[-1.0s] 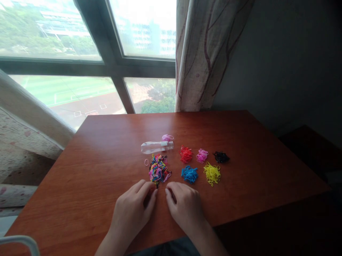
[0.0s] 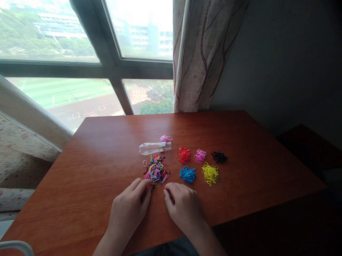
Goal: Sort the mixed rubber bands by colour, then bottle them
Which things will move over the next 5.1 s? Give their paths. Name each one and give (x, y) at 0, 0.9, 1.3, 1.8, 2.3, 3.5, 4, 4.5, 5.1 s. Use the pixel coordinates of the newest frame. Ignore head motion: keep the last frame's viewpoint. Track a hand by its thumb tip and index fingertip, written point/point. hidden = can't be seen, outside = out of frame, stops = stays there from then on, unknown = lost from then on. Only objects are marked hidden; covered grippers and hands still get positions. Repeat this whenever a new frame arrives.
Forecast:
yellow rubber band: (156, 186) (156, 186) (163, 182) (175, 176) hidden hidden hidden hidden hidden
black rubber band: hidden hidden hidden hidden hidden hidden (163, 176) (167, 174) (221, 161)
left hand: (148, 187)/(151, 186) (149, 184)/(151, 185) (147, 184)/(149, 184) (169, 176)/(170, 178) (207, 172)/(208, 172) (141, 186)/(141, 181) stops
right hand: (169, 191)/(168, 197) (169, 192)/(167, 197) (169, 191)/(168, 197) (170, 193)/(167, 196) (170, 195)/(165, 186) (198, 186)/(194, 177) (166, 180)/(163, 175) (170, 175)/(166, 176) (221, 162)/(220, 163)

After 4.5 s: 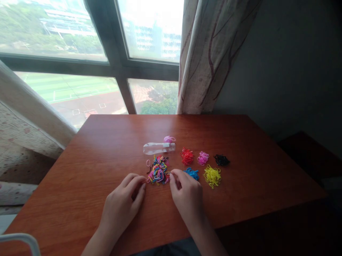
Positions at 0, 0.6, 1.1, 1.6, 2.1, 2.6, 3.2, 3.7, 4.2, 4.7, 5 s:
black rubber band: (170, 174) (224, 163) (226, 159) hidden hidden hidden hidden hidden hidden hidden hidden
pink rubber band: hidden hidden hidden hidden hidden hidden (151, 182) (149, 179) (193, 163) (204, 154) hidden
left hand: (144, 185)/(146, 183) (145, 185)/(146, 182) (145, 185)/(146, 182) (145, 185)/(146, 182) (147, 183)/(148, 181) (148, 183)/(150, 181) (148, 186)/(149, 183) (146, 184)/(148, 182) (189, 165)/(189, 165) (202, 158)/(201, 158) (193, 157)/(191, 156)
right hand: (174, 175)/(170, 177) (224, 164)/(223, 166) (230, 158)/(227, 160) (202, 178)/(197, 178) (171, 195)/(166, 199) (170, 195)/(166, 200) (170, 195)/(166, 198) (170, 195)/(166, 199) (170, 197)/(169, 201) (171, 198)/(167, 199) (170, 196)/(166, 198)

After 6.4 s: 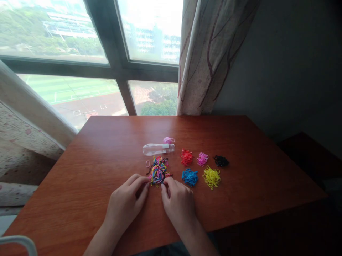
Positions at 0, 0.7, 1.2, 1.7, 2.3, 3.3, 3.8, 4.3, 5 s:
blue rubber band: (161, 182) (161, 182) (185, 183) hidden hidden hidden hidden hidden hidden
left hand: (147, 185)/(149, 183) (148, 185)/(150, 182) (147, 184)/(149, 182) (147, 184)/(149, 182) (148, 186)/(151, 184) (149, 185)/(150, 183) (152, 190)/(155, 190) (162, 191)/(164, 190) (162, 184)/(164, 185)
right hand: (166, 186)/(164, 189) (167, 185)/(165, 190) (189, 187)/(186, 188) (197, 181)/(195, 181) (169, 195)/(163, 195) (170, 195)/(164, 195) (170, 193)/(165, 193) (172, 193)/(167, 193) (172, 194)/(167, 196)

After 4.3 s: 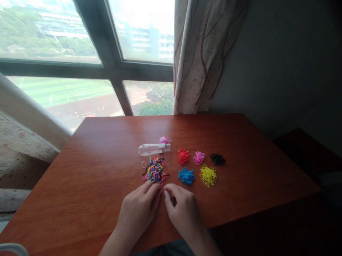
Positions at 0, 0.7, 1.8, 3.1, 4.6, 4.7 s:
pink rubber band: (162, 188) (161, 184) (203, 155) hidden hidden hidden
left hand: (158, 191)/(161, 190) (157, 185)/(160, 185) (199, 155)/(198, 157) (185, 157)/(185, 158) (146, 191)/(147, 189) (146, 191)/(147, 189)
right hand: (168, 192)/(163, 193) (168, 194)/(163, 196) (167, 196)/(164, 200) (166, 195)/(162, 198) (226, 170)/(226, 172) (228, 168)/(227, 170)

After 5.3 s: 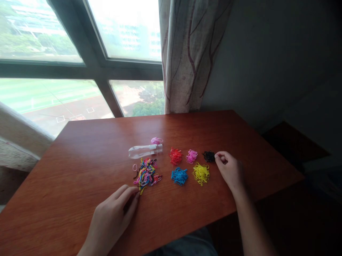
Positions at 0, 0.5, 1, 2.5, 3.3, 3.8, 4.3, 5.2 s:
red rubber band: hidden hidden hidden (155, 187) (163, 182) (173, 157) (172, 155) (169, 154)
right hand: (217, 155)/(216, 157) (196, 172)/(194, 174) (161, 199)/(158, 203) (158, 191)/(155, 188) (167, 181)/(164, 184) (176, 158)/(174, 160) (172, 160)/(171, 159) (171, 153)/(172, 155)

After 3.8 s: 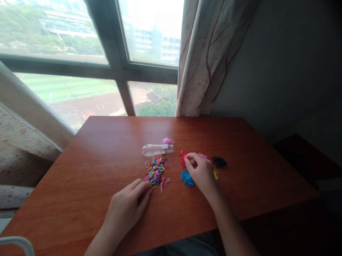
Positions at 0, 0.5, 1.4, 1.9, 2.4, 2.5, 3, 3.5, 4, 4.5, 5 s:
black rubber band: hidden (181, 155) (178, 154) (229, 160) stops
right hand: (187, 159)/(185, 161) (182, 160)/(181, 159) (182, 154)/(182, 155) (231, 160)/(229, 161) (224, 162)/(223, 162) (218, 165)/(216, 166) (174, 194)/(170, 197) (233, 164)/(230, 162) (233, 163)/(229, 162) (231, 162)/(227, 161) (206, 175)/(201, 173)

